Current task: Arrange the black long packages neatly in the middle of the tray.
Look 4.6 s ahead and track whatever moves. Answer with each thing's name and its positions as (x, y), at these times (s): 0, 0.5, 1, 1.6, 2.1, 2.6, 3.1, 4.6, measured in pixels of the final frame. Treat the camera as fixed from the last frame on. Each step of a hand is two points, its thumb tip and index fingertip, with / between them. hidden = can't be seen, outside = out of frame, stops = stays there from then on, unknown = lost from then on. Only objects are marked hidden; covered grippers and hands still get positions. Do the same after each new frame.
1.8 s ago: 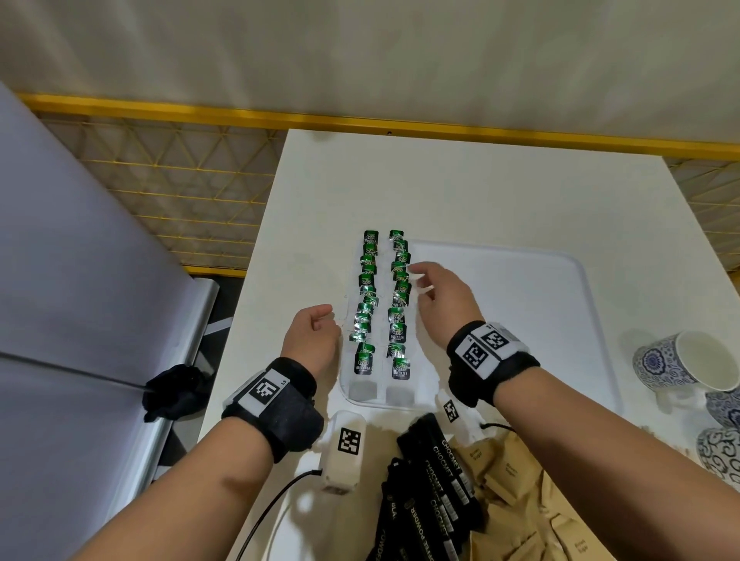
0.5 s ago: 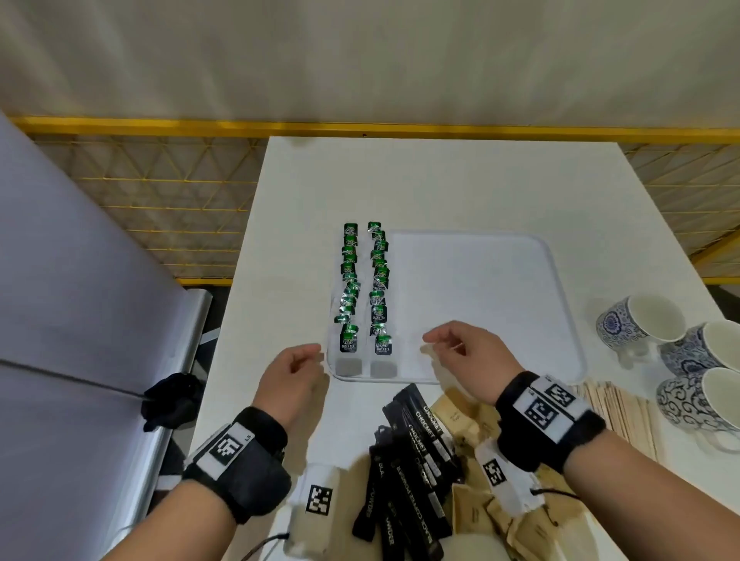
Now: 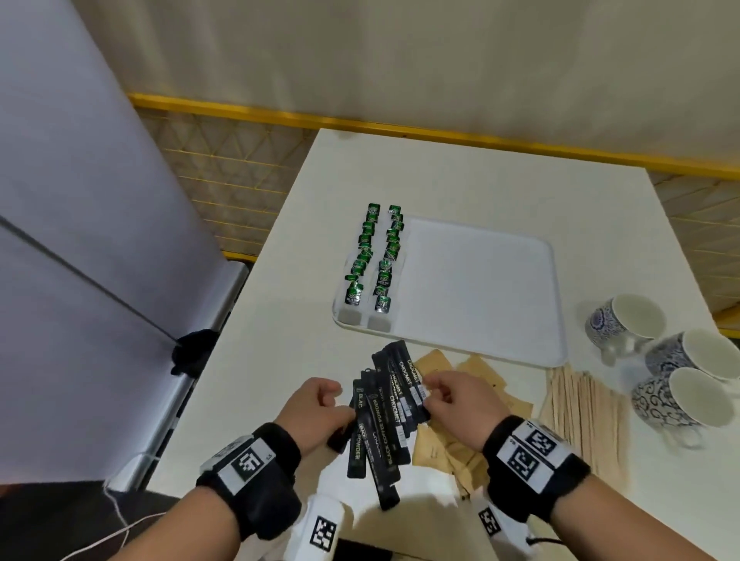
bunch of black coffee sachets: (382, 414) (382, 401) (387, 386) (391, 379) (395, 372) (393, 368) (399, 357) (354, 317)
left hand: (356, 413)/(340, 391) (400, 453)/(359, 399) (388, 383)/(381, 388) (423, 393)/(389, 379) (418, 386)/(402, 388) (424, 383)/(401, 379) (398, 387)/(392, 370) (385, 299)/(384, 315)
right hand: (428, 394)/(417, 375) (407, 401)/(415, 380) (414, 407)/(415, 396) (422, 400)/(409, 385) (417, 402)/(409, 405) (412, 406)/(408, 389) (418, 395)/(412, 394) (424, 337)/(421, 337)

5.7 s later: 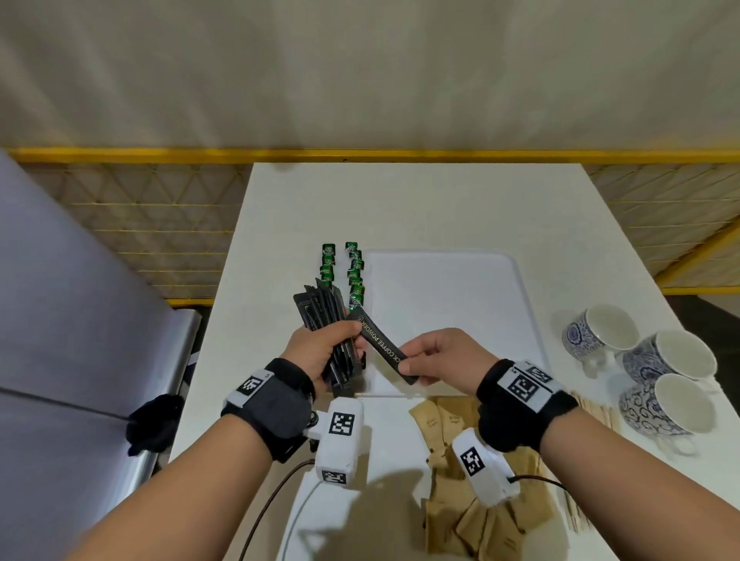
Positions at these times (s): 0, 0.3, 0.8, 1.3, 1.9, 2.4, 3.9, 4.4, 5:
bunch of black coffee sachets: (332, 333) (350, 330) (353, 319) (343, 284) (353, 287) (358, 291) (345, 286) (346, 286) (361, 294)
black coffee sachet: (383, 345) (389, 358) (400, 317) (403, 260) stops
black coffee sachet: hidden hidden hidden hidden (371, 282) (388, 288) (399, 270) stops
left hand: (360, 327)/(361, 330) (387, 328)/(377, 321) (381, 323)/(375, 317) (369, 275)/(369, 283) (374, 279)/(376, 282) (388, 285)/(384, 285) (370, 279)/(365, 279) (371, 278)/(370, 281) (385, 289)/(385, 284)
right hand: (400, 369)/(392, 358) (388, 342)/(390, 343) (423, 291)/(420, 287) (432, 265)/(427, 260) (427, 252)/(430, 250) (390, 266)/(390, 275) (414, 267)/(408, 267) (407, 265)/(399, 265) (384, 270)/(380, 272)

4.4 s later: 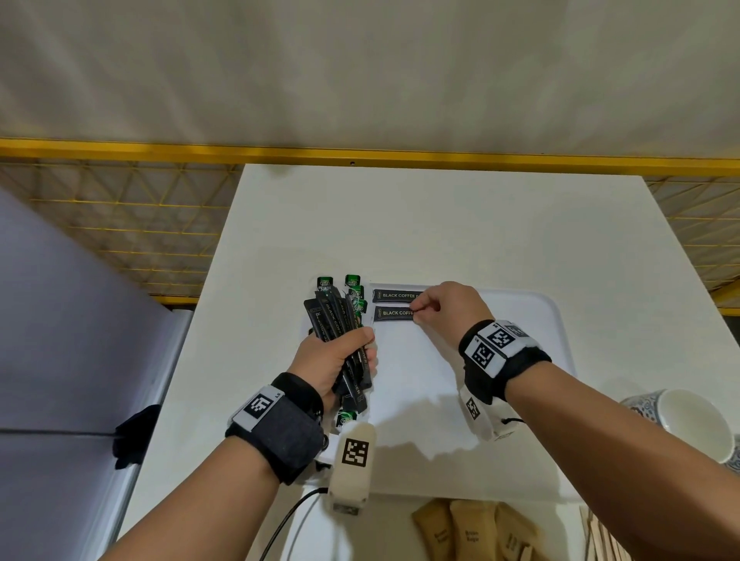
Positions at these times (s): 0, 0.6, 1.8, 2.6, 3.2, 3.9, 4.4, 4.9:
bunch of black coffee sachets: (340, 345) (359, 356) (362, 388) (335, 370) (340, 368) (348, 371) (356, 380) (338, 370)
black coffee sachet: hidden (394, 362) (428, 410) (425, 369) (414, 353) (411, 347) (413, 371) (413, 371)
black coffee sachet: hidden hidden hidden hidden hidden (363, 351) (429, 366) (407, 366)
left hand: (374, 334)/(371, 339) (390, 352)/(390, 342) (398, 388)/(393, 382) (368, 362)/(364, 359) (373, 362)/(370, 360) (382, 359)/(376, 364) (393, 364)/(387, 355) (366, 355)/(361, 345)
right hand: (420, 310)/(410, 308) (390, 325)/(386, 324) (405, 373)/(407, 370) (460, 342)/(452, 329) (438, 331)/(430, 323) (423, 327)/(418, 322) (412, 332)/(397, 329) (432, 364)/(425, 352)

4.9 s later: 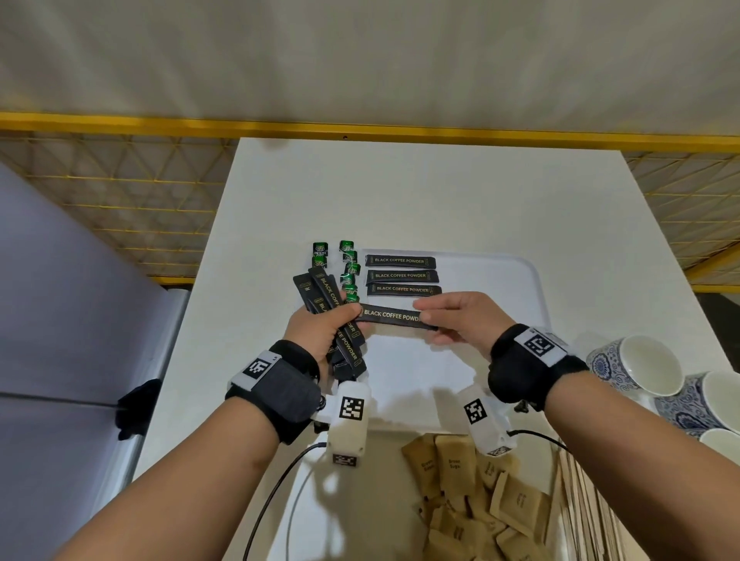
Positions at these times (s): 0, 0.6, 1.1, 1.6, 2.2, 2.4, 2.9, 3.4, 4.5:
bunch of black coffee sachets: (334, 323) (337, 320) (337, 321) (338, 324) (354, 327) (353, 331) (348, 328) (341, 326) (352, 328)
black coffee sachet: hidden hidden hidden hidden (367, 303) (380, 306) (392, 296) (406, 328) hidden
left hand: (360, 309)/(355, 300) (365, 305)/(358, 300) (364, 310)/(358, 306) (367, 310)/(360, 308) (373, 318)/(381, 315) (383, 319)/(384, 306) (378, 309)/(371, 305) (368, 303)/(360, 304) (372, 317)/(370, 310)
right hand: (420, 317)/(414, 307) (440, 303)/(442, 294) (414, 316)/(407, 307) (412, 310)/(409, 300) (398, 284)/(393, 291) (381, 299)/(380, 293) (415, 296)/(403, 289) (429, 320)/(436, 316) (385, 320)/(388, 329)

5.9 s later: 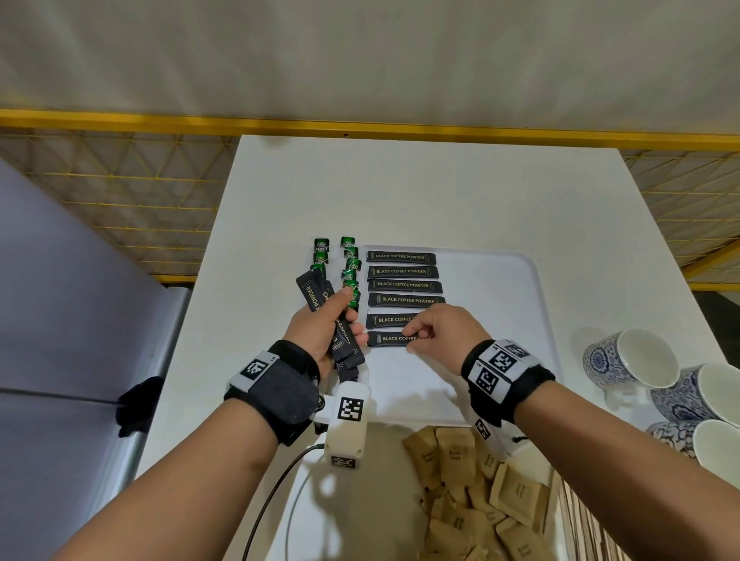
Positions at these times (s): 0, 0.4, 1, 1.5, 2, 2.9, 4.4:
bunch of black coffee sachets: (333, 323) (334, 322) (342, 322) (368, 336) (362, 344) (338, 342) (333, 340)
black coffee sachet: hidden hidden hidden (388, 305) (399, 320) (400, 327) (402, 352)
left hand: (352, 290)/(351, 303) (355, 291)/(354, 303) (347, 303)/(359, 298) (392, 324)/(399, 321) (393, 336)/(396, 326) (372, 340)/(349, 325) (361, 330)/(338, 320)
right hand: (409, 343)/(402, 333) (407, 335)/(400, 324) (458, 301)/(455, 272) (391, 302)/(387, 303) (394, 308)/(406, 321) (432, 322)/(425, 309) (419, 342)/(416, 342)

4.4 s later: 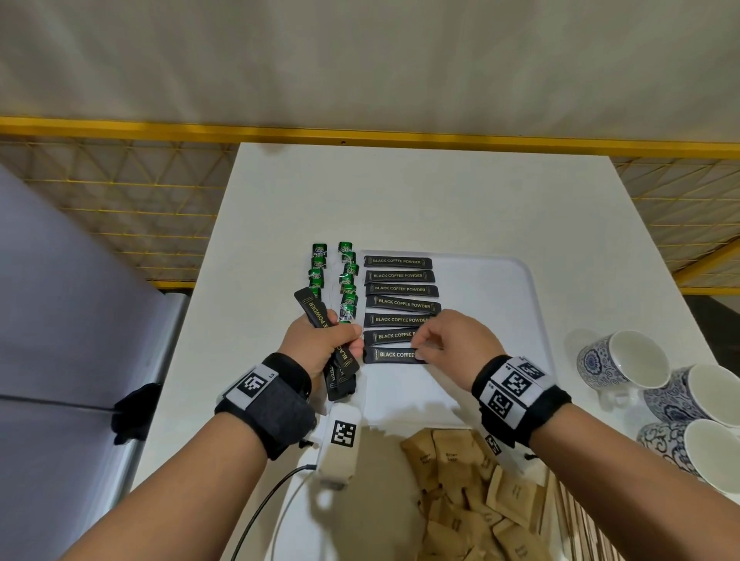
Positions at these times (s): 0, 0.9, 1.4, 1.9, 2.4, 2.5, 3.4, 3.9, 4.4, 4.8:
bunch of black coffee sachets: (331, 344) (329, 343) (332, 342) (334, 342) (334, 343) (336, 343) (361, 337) (365, 370) (322, 356) (327, 347)
black coffee sachet: hidden hidden hidden hidden hidden hidden hidden (380, 356) (402, 352) (404, 370)
left hand: (359, 333)/(336, 323) (358, 333)/(333, 324) (361, 331)/(338, 321) (362, 331)/(341, 321) (361, 332)/(339, 323) (365, 332)/(342, 323) (389, 324)/(372, 318) (414, 339)/(409, 345) (353, 337)/(353, 328) (353, 318)/(354, 320)
right hand: (416, 345)/(413, 345) (408, 322)/(397, 308) (399, 334)/(387, 325) (399, 340)/(384, 336) (406, 352)/(391, 347) (409, 352)/(393, 347) (437, 322)/(414, 294) (389, 312)/(388, 308) (431, 350)/(423, 345) (435, 355)/(435, 353)

